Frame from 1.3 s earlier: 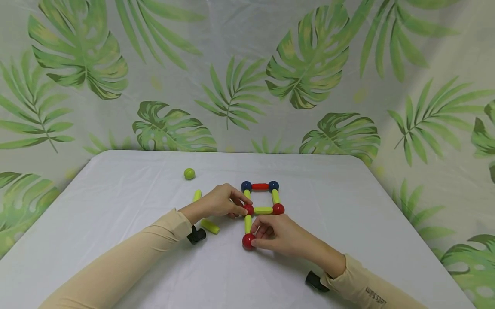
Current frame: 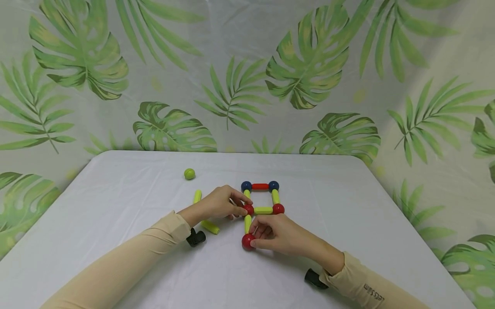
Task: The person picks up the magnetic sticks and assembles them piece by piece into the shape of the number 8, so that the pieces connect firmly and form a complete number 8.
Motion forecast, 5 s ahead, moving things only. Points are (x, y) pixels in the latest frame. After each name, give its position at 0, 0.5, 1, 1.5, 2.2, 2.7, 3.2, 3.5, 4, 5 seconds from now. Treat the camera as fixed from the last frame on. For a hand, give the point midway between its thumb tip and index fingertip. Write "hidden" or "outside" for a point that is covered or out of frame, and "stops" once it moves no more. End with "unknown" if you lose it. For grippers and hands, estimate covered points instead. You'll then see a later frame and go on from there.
left hand: (253, 209) (253, 209) (249, 209) (248, 214) (253, 227) (254, 235) (254, 237) (254, 237) (252, 236) (215, 224)
right hand: (254, 239) (254, 239) (254, 239) (255, 239) (272, 217) (283, 206) stops

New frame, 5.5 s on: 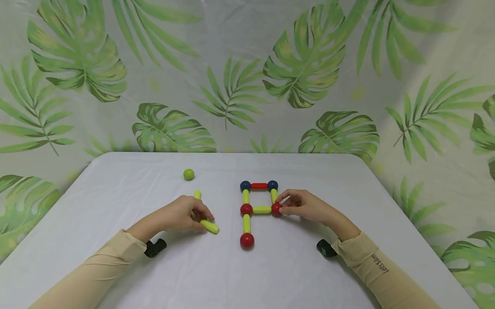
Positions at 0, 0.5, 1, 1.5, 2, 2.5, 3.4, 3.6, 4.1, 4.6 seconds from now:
long yellow-green magnetic stick: (210, 227) (216, 223) (241, 223) (259, 232) (265, 234) (266, 239) stops
left hand: (213, 226) (219, 225) (243, 227) (260, 234) (267, 237) (268, 239) (267, 244) (267, 243) (266, 240) (255, 239)

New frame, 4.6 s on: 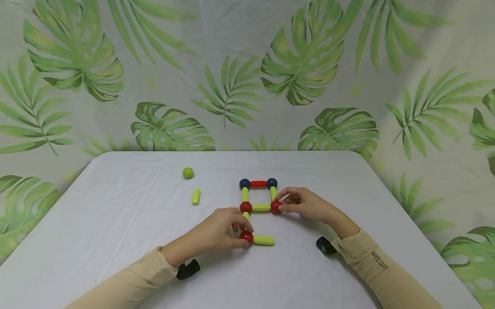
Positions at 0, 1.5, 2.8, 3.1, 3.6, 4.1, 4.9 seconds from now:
green magnetic ball: (188, 173) (188, 173) (188, 173) (188, 173) (187, 172) (189, 174) (204, 176)
right hand: (280, 204) (277, 199) (204, 165) (195, 169) (189, 172) (191, 175) (205, 176)

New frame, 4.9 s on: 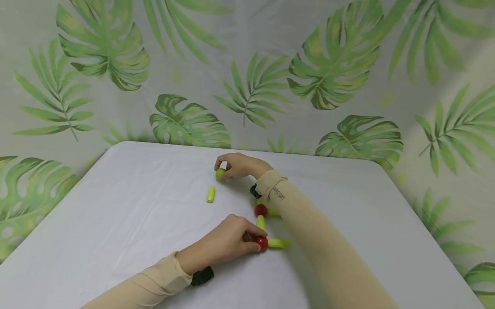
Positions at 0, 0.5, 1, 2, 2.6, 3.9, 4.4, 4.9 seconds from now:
green magnetic ball: (220, 174) (236, 175) (257, 178) (293, 214) (303, 235) (299, 245) stops
right hand: (222, 175) (237, 177) (257, 179) (294, 214) (304, 234) (300, 243) stops

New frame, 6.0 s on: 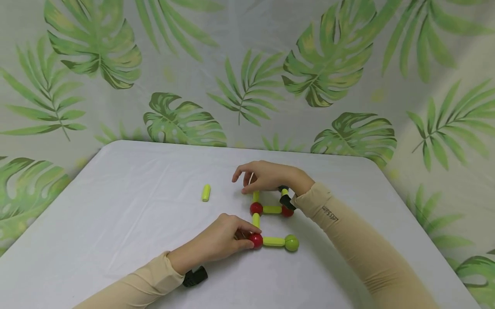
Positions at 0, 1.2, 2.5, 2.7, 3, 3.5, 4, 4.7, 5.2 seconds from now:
short yellow-green magnetic stick: (206, 192) (206, 193) (220, 191) (227, 188) (237, 187) (256, 185) (274, 189) (286, 200) (291, 206)
left hand: (261, 239) (260, 239) (261, 240) (261, 240) (261, 235) (260, 220) (264, 213) stops
right hand: (242, 187) (208, 193) (226, 194) (233, 192) (242, 190) (260, 188) (277, 192) (289, 200) (294, 207)

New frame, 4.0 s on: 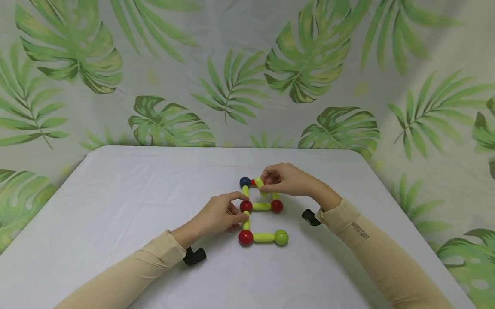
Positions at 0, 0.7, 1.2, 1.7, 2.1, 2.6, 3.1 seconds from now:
short yellow-green magnetic stick: (261, 186) (273, 197) (277, 202) (277, 211) (274, 214) stops
right hand: (265, 189) (276, 197) (281, 203) (281, 211) (278, 217) stops

